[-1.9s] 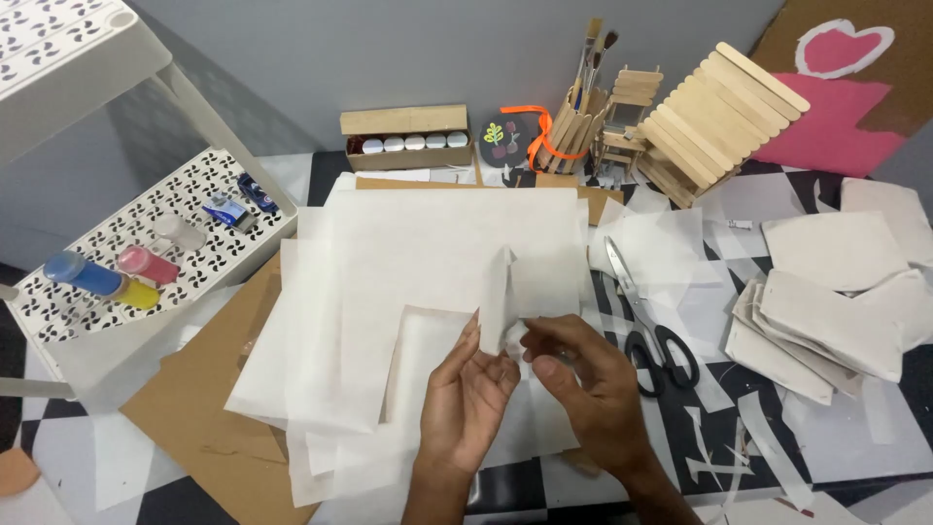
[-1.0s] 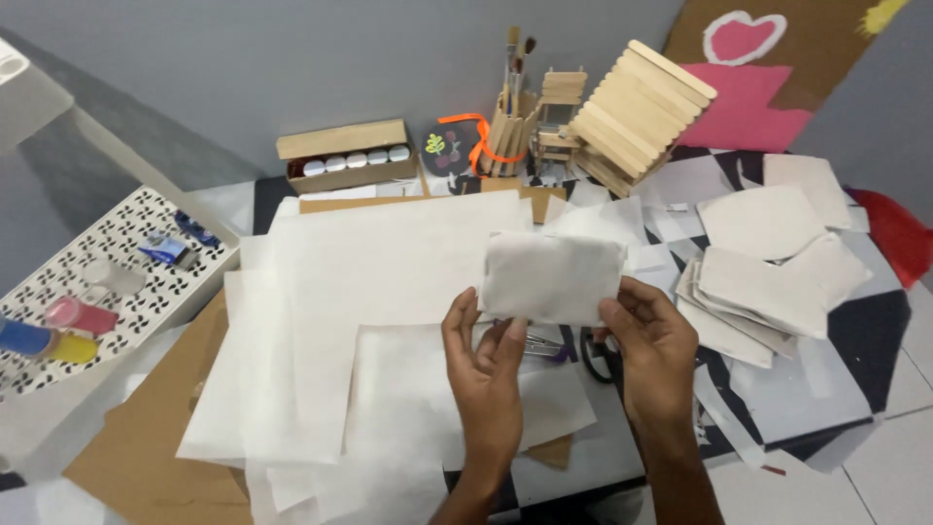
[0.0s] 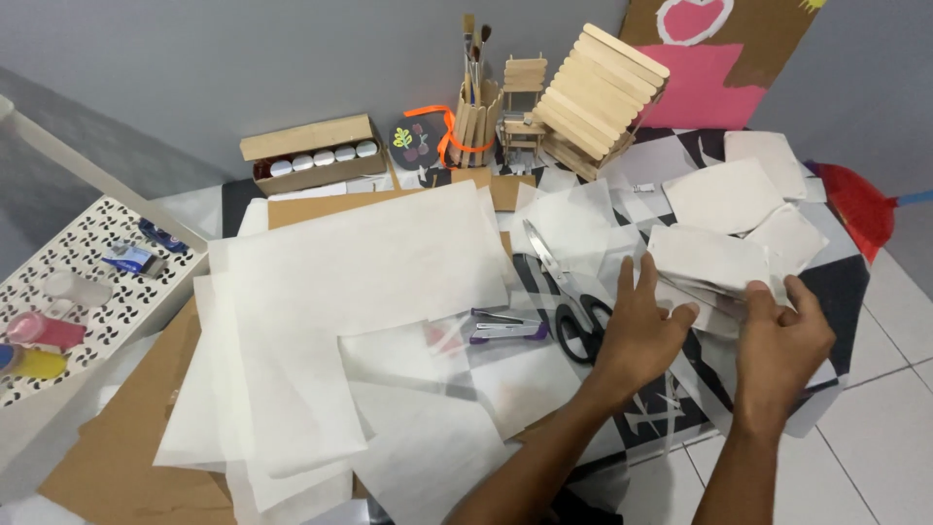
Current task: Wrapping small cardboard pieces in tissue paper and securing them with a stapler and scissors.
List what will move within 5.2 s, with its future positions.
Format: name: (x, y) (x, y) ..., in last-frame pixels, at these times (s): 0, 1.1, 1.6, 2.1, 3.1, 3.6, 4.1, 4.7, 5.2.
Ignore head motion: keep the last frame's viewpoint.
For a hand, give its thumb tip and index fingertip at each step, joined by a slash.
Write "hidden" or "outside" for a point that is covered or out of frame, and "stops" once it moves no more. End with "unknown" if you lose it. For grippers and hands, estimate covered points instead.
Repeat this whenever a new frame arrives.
creased brown cardboard rectangle: (499, 191) (499, 191) (499, 191) (482, 187) (511, 193) (562, 174) (571, 168) (458, 284) (393, 222)
large notched white tissue sheet: (353, 270) (339, 280) (291, 285) (281, 292) (262, 289) (239, 309) (281, 222) (312, 308) (312, 303)
purple and silver stapler: (509, 327) (461, 329) (416, 347) (424, 345) stops
left hand: (693, 304)/(643, 255) (296, 384)/(245, 365) (228, 397)/(175, 373) (215, 401)/(157, 385) (192, 389)/(120, 388) (88, 341)/outside (200, 263)/(89, 230) (374, 345)/(328, 323) (391, 404)/(371, 354)
right hand: (756, 284)/(788, 275) (469, 344)/(466, 306) (427, 366)/(410, 327) (501, 229)/(506, 221) (533, 197)/(539, 194) (585, 180)/(593, 184) (588, 189)/(604, 182) (493, 300)/(502, 291) (418, 242)/(429, 242)

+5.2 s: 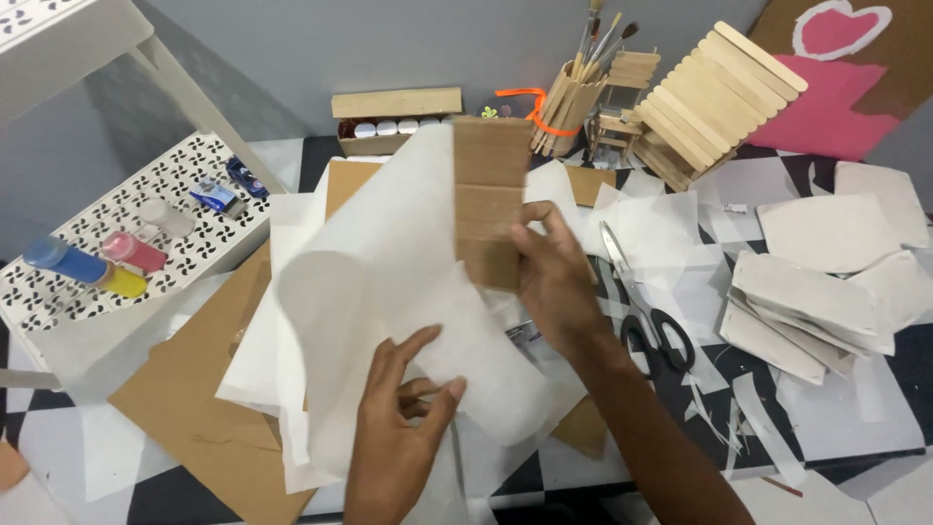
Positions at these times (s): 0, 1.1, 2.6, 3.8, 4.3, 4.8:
creased brown cardboard rectangle: (490, 203) (432, 312) (528, 284) (548, 239) (552, 228) (559, 217)
large notched white tissue sheet: (386, 270) (325, 251) (395, 215) (402, 228) (412, 204) (414, 201)
left hand: (457, 386)/(442, 332) (389, 318)/(350, 281) (457, 216)/(518, 191) (497, 267)/(494, 269) (496, 269)/(497, 255) (507, 266)/(504, 254)
right hand: (515, 227)/(522, 229) (461, 310)/(463, 294) (564, 247)/(571, 163) (599, 206)/(598, 173) (601, 201)/(614, 177) (608, 191)/(630, 171)

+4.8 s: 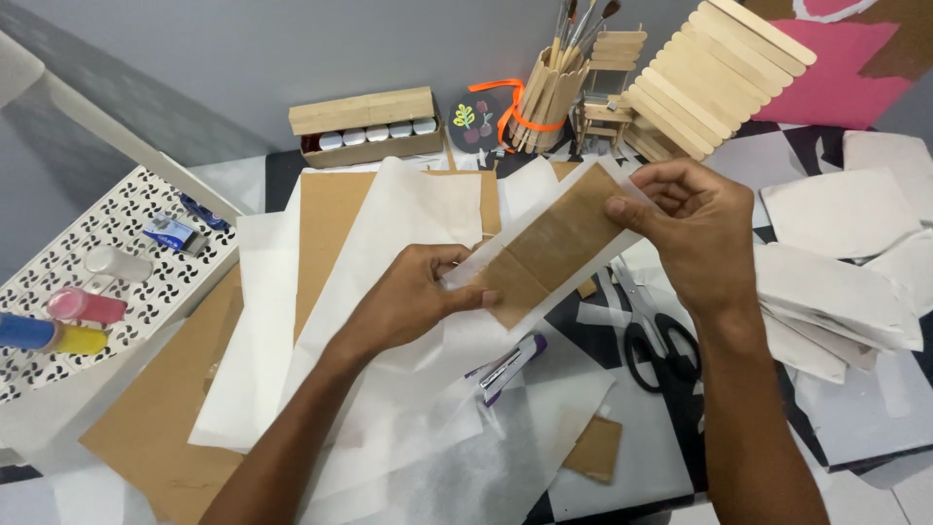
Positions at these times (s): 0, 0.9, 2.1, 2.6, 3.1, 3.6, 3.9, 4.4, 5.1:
creased brown cardboard rectangle: (551, 245) (551, 248) (570, 246) (580, 219) (577, 215) (571, 211) (553, 204) (550, 184) (555, 262)
large notched white tissue sheet: (386, 233) (382, 229) (392, 300) (376, 294) (373, 303) (373, 299) (366, 290) (371, 285) (380, 303)
left hand: (497, 298)/(493, 282) (487, 287)/(487, 274) (362, 312)/(328, 270) (309, 329)/(275, 289) (298, 336)/(277, 299) (300, 332)/(281, 297) (299, 333)/(280, 300) (307, 334)/(275, 293) (471, 512)/(450, 485)
right hand: (604, 205)/(626, 179) (611, 212)/(625, 197) (658, 227)/(662, 212) (678, 188)/(669, 180) (668, 177)/(660, 166) (667, 177)/(658, 164) (649, 176)/(653, 162) (648, 177)/(646, 168) (595, 235)/(596, 206)

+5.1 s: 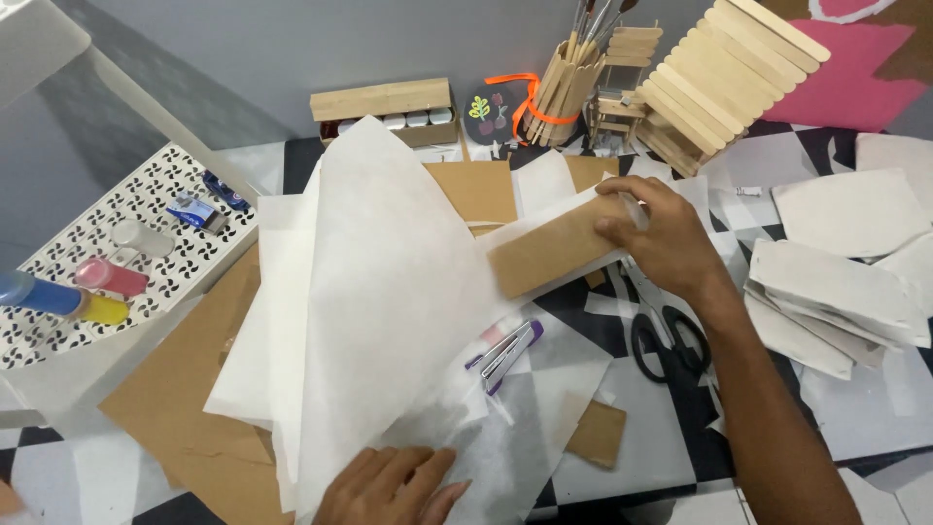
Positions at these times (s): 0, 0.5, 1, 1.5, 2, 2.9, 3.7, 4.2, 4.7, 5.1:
creased brown cardboard rectangle: (558, 246) (577, 143) (538, 321) (516, 324) (519, 310) (551, 223) (581, 194) (588, 180) (541, 241) (471, 310)
large notched white tissue sheet: (386, 284) (370, 255) (323, 207) stops
translucent white tissue sheet: (466, 416) (466, 416) (466, 416) (401, 433) (403, 442) (437, 356) (462, 318) (471, 336) (470, 312) (475, 294)
left hand: (468, 484)/(449, 457) (376, 409)/(336, 338) (263, 454)/(284, 499) (332, 480)/(288, 524) (329, 440)/(303, 480) (337, 311)/(312, 345) (525, 516)/(527, 443) (484, 371)/(510, 393) (408, 296)/(447, 295) (463, 326)/(429, 288)
right hand: (599, 220)/(600, 193) (642, 178)/(661, 181) (577, 297)/(594, 311) (555, 300)/(572, 309) (561, 283)/(572, 299) (608, 216)/(613, 232) (637, 205)/(640, 222) (655, 196)/(649, 210) (600, 269)/(612, 271) (525, 328)/(544, 313)

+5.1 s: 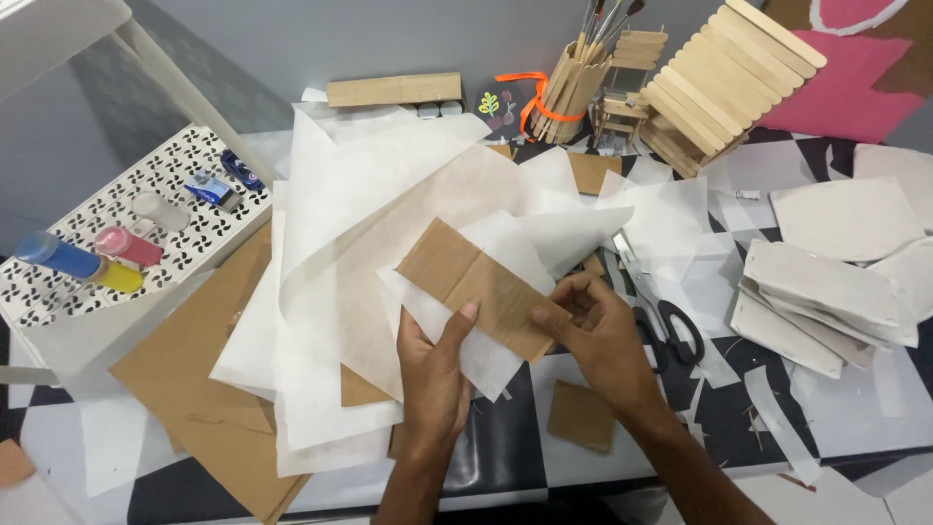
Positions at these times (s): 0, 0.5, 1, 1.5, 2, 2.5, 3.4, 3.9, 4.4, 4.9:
creased brown cardboard rectangle: (483, 289) (526, 300) (654, 284) (605, 295) (596, 243) (550, 258) (524, 271) (525, 282) (537, 273) (541, 270)
translucent white tissue sheet: (488, 270) (493, 270) (511, 312) (494, 268) (515, 277) (504, 273) (487, 276) stops
left hand: (475, 299)/(444, 266) (511, 321)/(506, 290) (570, 418)/(538, 463) (526, 323)/(529, 323) (508, 303)/(434, 262) (536, 287)/(515, 299) (519, 314)/(508, 334) (525, 309)/(525, 288) (527, 317)/(535, 301) (531, 338)/(526, 343)
right hand: (533, 310)/(551, 298) (584, 313)/(580, 289) (735, 239)/(765, 187) (773, 273)/(704, 232) (701, 253)/(709, 228) (614, 240)/(606, 187) (574, 213)/(579, 199) (564, 222)/(572, 190) (573, 216)/(580, 203) (575, 207)/(584, 202)

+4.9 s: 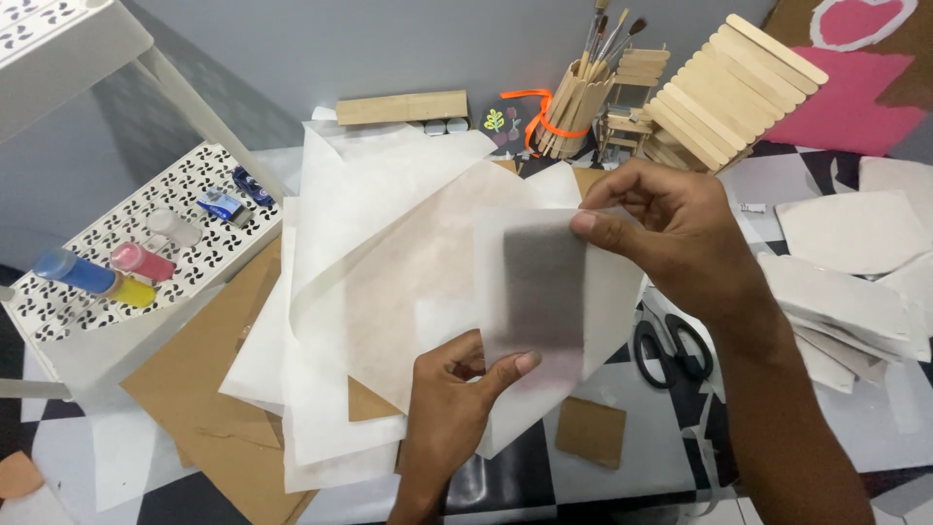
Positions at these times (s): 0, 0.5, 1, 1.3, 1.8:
creased brown cardboard rectangle: (544, 286) (547, 286) (552, 288) (559, 295) (560, 296)
left hand: (534, 353)/(530, 357) (529, 350)/(526, 363) (527, 351)/(481, 384) (529, 346)/(512, 371) (540, 357)/(530, 372)
right hand: (576, 224)/(585, 219) (579, 217)/(589, 200) (569, 251)/(573, 234) (593, 262)/(594, 249) (588, 248)/(590, 238)

